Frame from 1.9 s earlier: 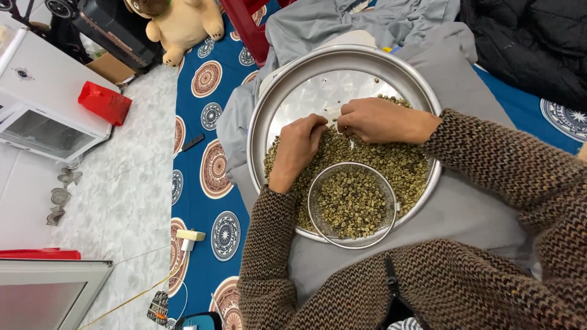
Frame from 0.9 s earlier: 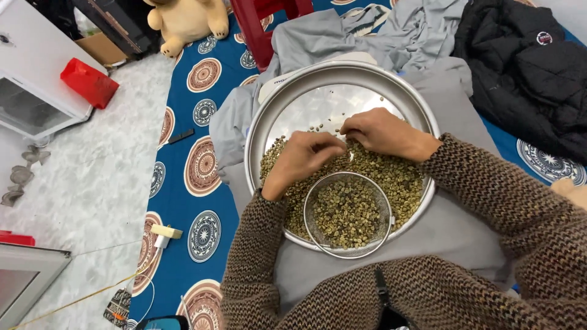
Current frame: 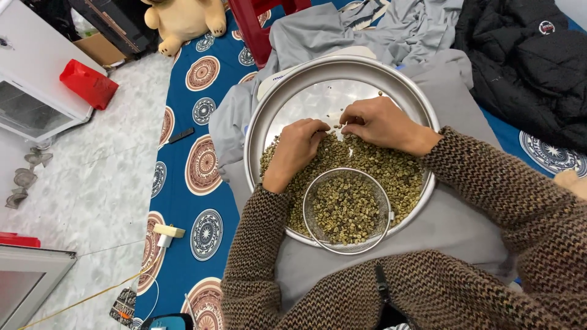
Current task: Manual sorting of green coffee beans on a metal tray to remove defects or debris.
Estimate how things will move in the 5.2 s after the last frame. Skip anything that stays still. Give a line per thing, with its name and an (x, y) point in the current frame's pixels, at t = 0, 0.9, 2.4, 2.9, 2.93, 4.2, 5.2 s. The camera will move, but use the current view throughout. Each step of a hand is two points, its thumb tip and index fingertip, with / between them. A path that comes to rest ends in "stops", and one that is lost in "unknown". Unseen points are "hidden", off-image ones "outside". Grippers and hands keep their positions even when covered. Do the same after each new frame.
round wire mesh sieve: (346, 211) (346, 211) (353, 144) (359, 198) (359, 198) (373, 204) (373, 204)
left hand: (324, 133)/(328, 129) (326, 131)/(330, 125) (360, 221)/(352, 170) (348, 157)/(364, 130) (351, 153)/(364, 126) (316, 126)/(322, 122) (338, 134)/(338, 132)
right hand: (344, 130)/(344, 124) (339, 140)/(342, 133) (384, 117)/(363, 114) (387, 162)/(358, 141) (387, 162)/(358, 141) (353, 119)/(351, 117) (355, 94)/(350, 93)

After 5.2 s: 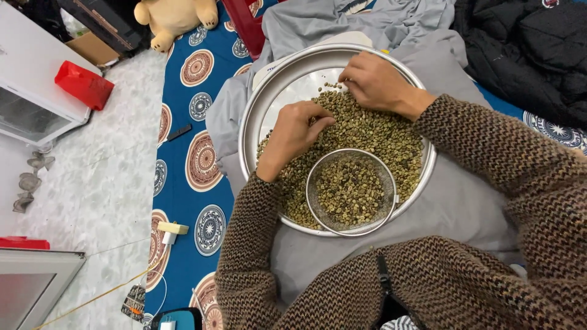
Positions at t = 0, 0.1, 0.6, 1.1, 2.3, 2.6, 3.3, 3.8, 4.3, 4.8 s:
left hand: (332, 122)/(332, 120) (342, 136)/(341, 135) (261, 106)/(250, 86) (247, 130)/(246, 121) (323, 128)/(323, 126) (322, 125)/(321, 123) (325, 125)/(324, 126) (334, 119)/(331, 111) (320, 112)/(319, 110) (335, 130)/(334, 121)
right hand: (349, 80)/(343, 79) (350, 70)/(348, 73) (368, 57)/(369, 53) (347, 57)/(347, 57) (337, 125)/(332, 116) (340, 126)/(336, 118) (340, 118)/(343, 113) (340, 126)/(335, 111) (345, 116)/(346, 111) (342, 122)/(338, 114)

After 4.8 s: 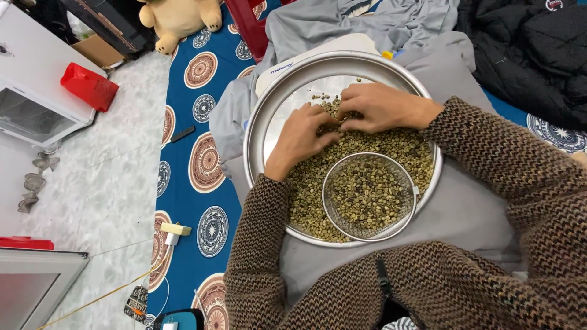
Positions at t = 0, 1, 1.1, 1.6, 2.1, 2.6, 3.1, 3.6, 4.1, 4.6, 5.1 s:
left hand: (336, 132)/(335, 124) (329, 124)/(328, 121) (329, 125)/(328, 122) (333, 127)/(334, 128) (326, 121)/(331, 112) (300, 128)/(300, 104) (330, 130)/(331, 128) (320, 118)/(321, 118) (327, 127)/(327, 125) (327, 127)/(325, 126) (362, 160)/(361, 159)
right hand: (343, 124)/(339, 117) (345, 127)/(350, 121) (345, 125)/(350, 121) (358, 156)/(357, 157) (343, 140)/(336, 114) (349, 130)/(340, 120) (347, 121)/(348, 119) (346, 114)/(352, 108) (346, 134)/(345, 131) (347, 131)/(350, 129) (348, 120)/(353, 119)

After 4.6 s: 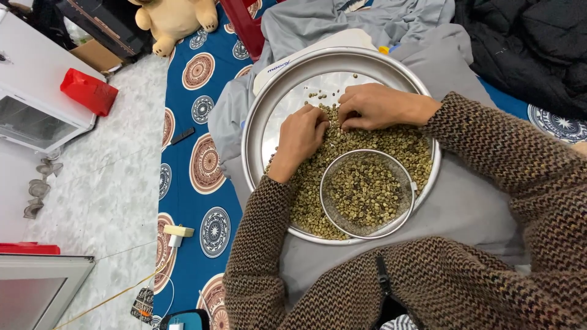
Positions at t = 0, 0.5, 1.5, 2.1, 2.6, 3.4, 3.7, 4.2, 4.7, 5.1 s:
left hand: (326, 124)/(323, 122) (361, 156)/(360, 155) (329, 119)/(327, 118) (316, 113)/(315, 112) (337, 131)/(338, 127) (335, 127)/(334, 124) (338, 128)/(334, 124) (313, 107)/(312, 102) (338, 137)/(335, 124) (328, 118)/(330, 116)
right hand: (345, 127)/(349, 125) (346, 116)/(351, 115) (350, 141)/(336, 115) (347, 105)/(346, 104) (347, 115)/(344, 111) (351, 120)/(352, 116) (347, 116)/(351, 114) (349, 139)/(345, 144) (343, 133)/(342, 108) (347, 119)/(352, 115)

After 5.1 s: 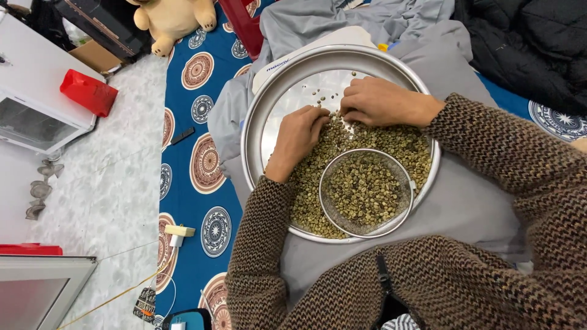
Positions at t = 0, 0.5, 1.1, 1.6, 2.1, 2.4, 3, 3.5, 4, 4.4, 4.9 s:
left hand: (327, 117)/(329, 115) (327, 116)/(328, 114) (328, 120)/(328, 118) (342, 140)/(335, 122) (329, 120)/(330, 118) (329, 119)/(329, 116) (329, 119)/(326, 116) (328, 117)/(324, 116) (326, 117)/(326, 112) (355, 153)/(355, 152) (336, 139)/(331, 127)
right hand: (345, 118)/(350, 113) (344, 113)/(348, 111) (342, 116)/(346, 114) (356, 160)/(351, 162) (350, 128)/(350, 121) (349, 121)/(352, 119) (346, 117)/(345, 114) (346, 117)/(348, 114) (347, 117)/(346, 115) (348, 114)/(350, 113) (349, 131)/(342, 117)

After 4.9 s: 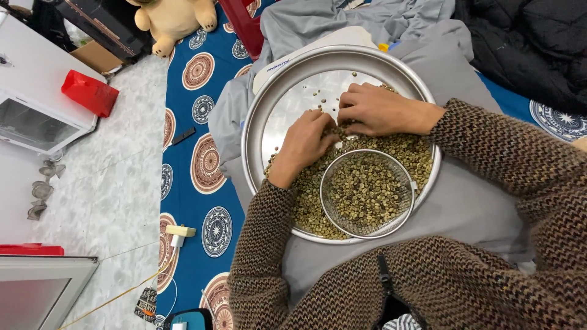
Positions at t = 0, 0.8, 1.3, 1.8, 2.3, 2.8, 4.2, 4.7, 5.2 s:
left hand: (336, 139)/(331, 127) (331, 124)/(324, 121) (329, 122)/(325, 121) (333, 141)/(331, 132) (331, 121)/(329, 117) (344, 134)/(348, 133) (337, 136)/(335, 129) (332, 124)/(329, 123) (328, 118)/(327, 118)
right hand: (349, 131)/(342, 117) (345, 121)/(352, 115) (352, 163)/(351, 162) (350, 140)/(342, 125) (346, 119)/(349, 115) (348, 115)/(350, 112) (355, 172)/(352, 168) (356, 167)/(347, 170) (340, 136)/(342, 96)

